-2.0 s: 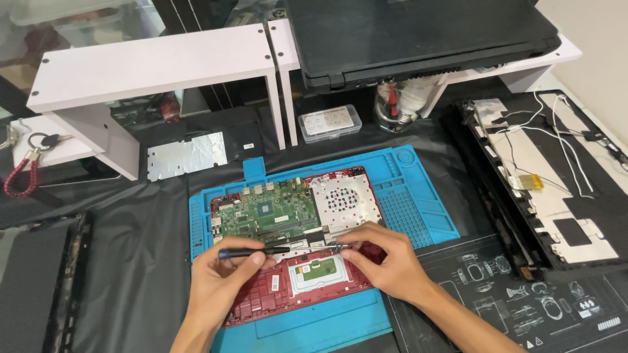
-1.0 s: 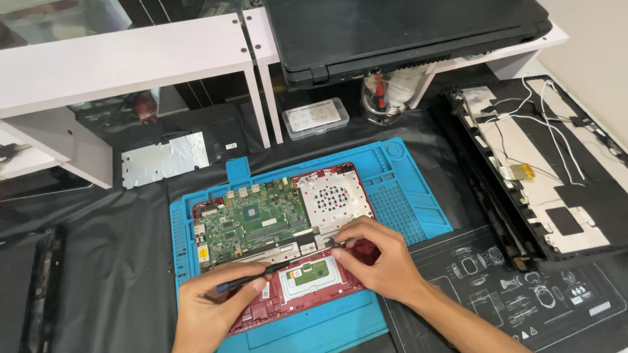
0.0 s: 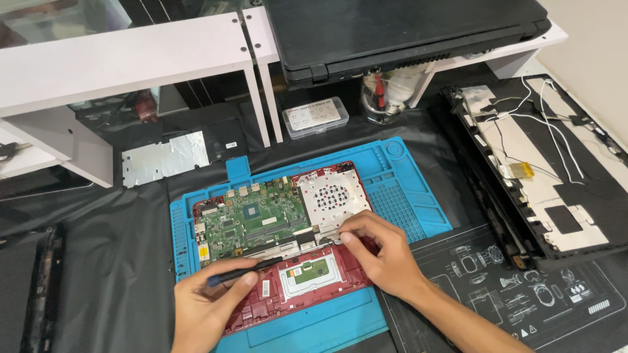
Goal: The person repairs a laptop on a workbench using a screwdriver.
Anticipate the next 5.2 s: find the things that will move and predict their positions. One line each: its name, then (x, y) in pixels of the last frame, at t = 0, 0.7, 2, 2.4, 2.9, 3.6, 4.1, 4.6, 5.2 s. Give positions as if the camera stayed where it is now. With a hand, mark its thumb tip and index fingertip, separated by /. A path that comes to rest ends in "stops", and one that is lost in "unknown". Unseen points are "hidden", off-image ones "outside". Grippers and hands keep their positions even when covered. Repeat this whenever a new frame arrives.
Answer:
blue and black screwdriver: (261, 266) (252, 258) (289, 224) (302, 213) (313, 217) (316, 220) (322, 230) (328, 236) (316, 226)
left hand: (251, 278)/(254, 264) (235, 267)/(241, 255) (295, 223)/(287, 213) (310, 213)/(289, 216) (321, 219)/(298, 224) (326, 223)/(306, 219) (332, 239)/(325, 231) (333, 254)/(332, 251) (330, 233)/(324, 215)
right hand: (345, 237)/(344, 235) (346, 236)/(347, 232) (341, 248)/(341, 240) (335, 257)/(336, 245) (349, 247)/(336, 238) (345, 248)/(337, 240) (344, 251)/(339, 243) (340, 257)/(340, 243) (341, 258)/(335, 238)

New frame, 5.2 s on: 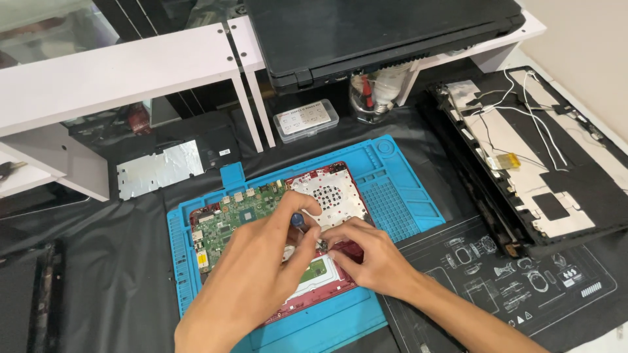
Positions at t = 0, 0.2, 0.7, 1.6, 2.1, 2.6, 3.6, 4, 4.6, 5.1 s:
blue and black screwdriver: (304, 227) (307, 232) hidden hidden (291, 246) (279, 243) (262, 258) (248, 265) (172, 257) (37, 270)
left hand: (317, 233)/(312, 216) (318, 241)/(309, 223) (313, 228)/(295, 227) (314, 247)/(313, 219) (295, 241)/(294, 221) (280, 239)/(278, 222) (255, 258)/(255, 253) (249, 266)/(251, 254) (167, 262)/(169, 255) (10, 256)/(16, 267)
right hand: (334, 258)/(327, 239) (334, 257)/(327, 239) (333, 257)/(326, 239) (334, 256)/(326, 239) (334, 258)/(326, 239) (330, 258)/(324, 239) (330, 260)/(326, 239) (330, 265)/(326, 246) (328, 268)/(319, 246) (326, 267)/(318, 252)

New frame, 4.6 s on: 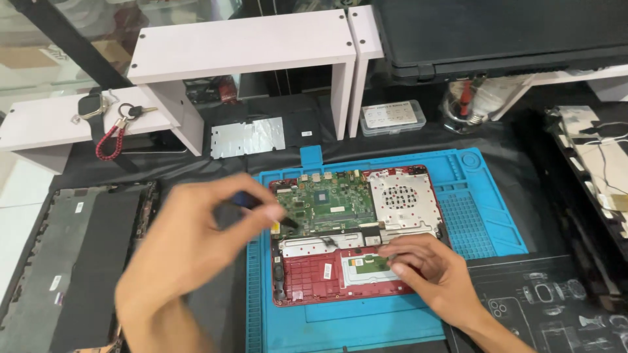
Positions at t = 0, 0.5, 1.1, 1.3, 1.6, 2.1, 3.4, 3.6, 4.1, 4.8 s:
blue and black screwdriver: (280, 218) (167, 201) (162, 210) (151, 212) (134, 217) (124, 216) (185, 204) (201, 203) (320, 228) (358, 225)
left hand: (277, 220)/(275, 215) (154, 184)/(152, 195) (152, 192)/(148, 201) (139, 194)/(137, 205) (119, 201)/(115, 214) (111, 200)/(111, 211) (177, 186)/(171, 194) (194, 187)/(184, 191) (305, 219)/(301, 216) (351, 217)/(341, 213)
right hand: (398, 268)/(393, 244) (394, 266)/(388, 250) (316, 258)/(312, 243) (265, 237)/(263, 228) (243, 230)/(239, 225) (245, 226)/(240, 221) (332, 233)/(334, 246) (369, 246)/(367, 251) (408, 258)/(407, 257) (414, 254)/(409, 258)

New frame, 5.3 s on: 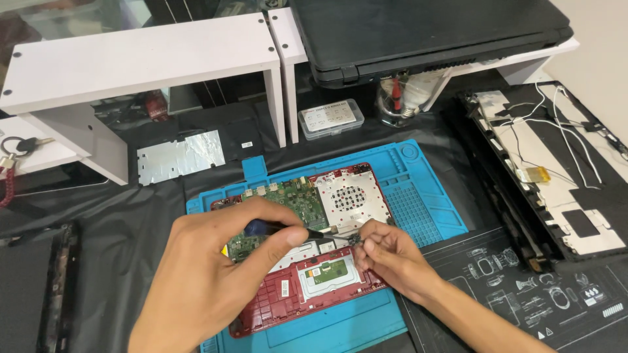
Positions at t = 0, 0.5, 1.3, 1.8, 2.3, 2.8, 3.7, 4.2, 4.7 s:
blue and black screwdriver: (304, 232) (321, 226) (338, 230) (341, 244) hidden hidden hidden hidden hidden
left hand: (297, 237)/(290, 225) (334, 224)/(312, 223) (352, 231)/(332, 229) (354, 255)/(348, 229) (339, 254)/(335, 229) (341, 257)/(344, 218) (334, 241)/(334, 218) (349, 258)/(352, 212) (358, 261)/(359, 211)
right hand: (366, 243)/(364, 247) (367, 243)/(363, 232) (366, 239)/(362, 234) (365, 239)/(361, 234) (356, 257)/(352, 246) (357, 255)/(351, 242) stops

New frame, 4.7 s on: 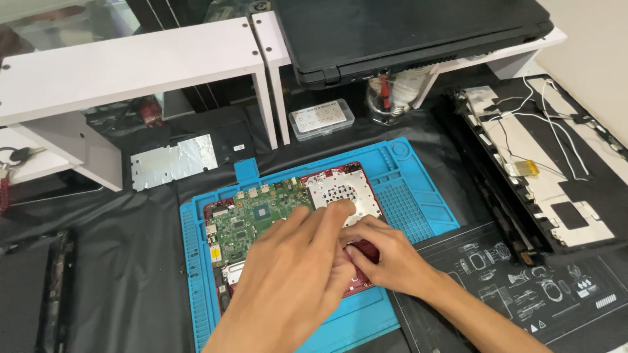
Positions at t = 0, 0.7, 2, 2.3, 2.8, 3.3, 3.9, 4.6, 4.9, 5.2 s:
blue and black screwdriver: hidden hidden hidden (303, 241) (290, 245) (219, 260) (42, 298) (37, 300) (25, 302) (7, 318)
left hand: (344, 260)/(344, 210) (326, 242)/(328, 213) (312, 237)/(312, 209) (299, 237)/(299, 214) (278, 244)/(275, 236) (210, 259)/(209, 250) (11, 294)/(7, 298) (7, 299)/(13, 300) outside outside
right hand: (350, 253)/(340, 239) (346, 256)/(337, 239) (345, 254)/(337, 236) (346, 254)/(335, 236) (346, 251)/(338, 230) (337, 251)/(331, 230) (178, 271)/(158, 247) (150, 274)/(138, 249) (151, 266)/(137, 247) (160, 280)/(142, 263)

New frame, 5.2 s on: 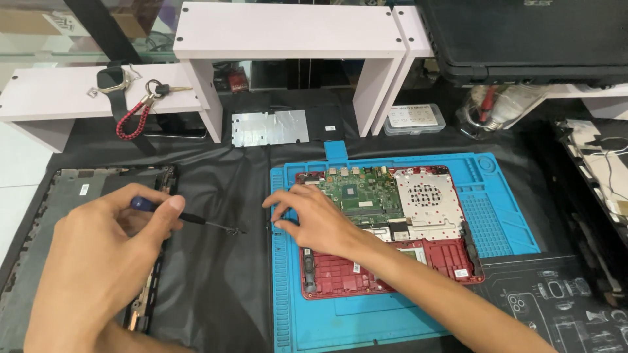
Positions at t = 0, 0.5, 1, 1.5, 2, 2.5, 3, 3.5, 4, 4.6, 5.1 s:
blue and black screwdriver: (186, 217) (187, 216) (202, 206) (197, 206) (195, 206) (195, 206) (206, 203) (265, 203) (358, 214) (389, 216) (417, 214)
left hand: (176, 205)/(166, 209) (177, 205)/(169, 211) (191, 193)/(184, 198) (186, 194)/(179, 199) (184, 194)/(178, 200) (185, 194)/(177, 199) (197, 191)/(186, 194) (251, 192)/(243, 188) (347, 206)/(338, 199) (383, 211)/(370, 201) (414, 209)/(401, 201)
right hand: (278, 226)/(268, 206) (281, 222)/(268, 211) (293, 212)/(275, 202) (290, 213)/(266, 191) (295, 212)/(262, 189) (299, 213)/(261, 186) (322, 206)/(299, 204) (372, 226)/(357, 218) (400, 243)/(378, 226) (424, 242)/(402, 220) (439, 247)/(419, 220)

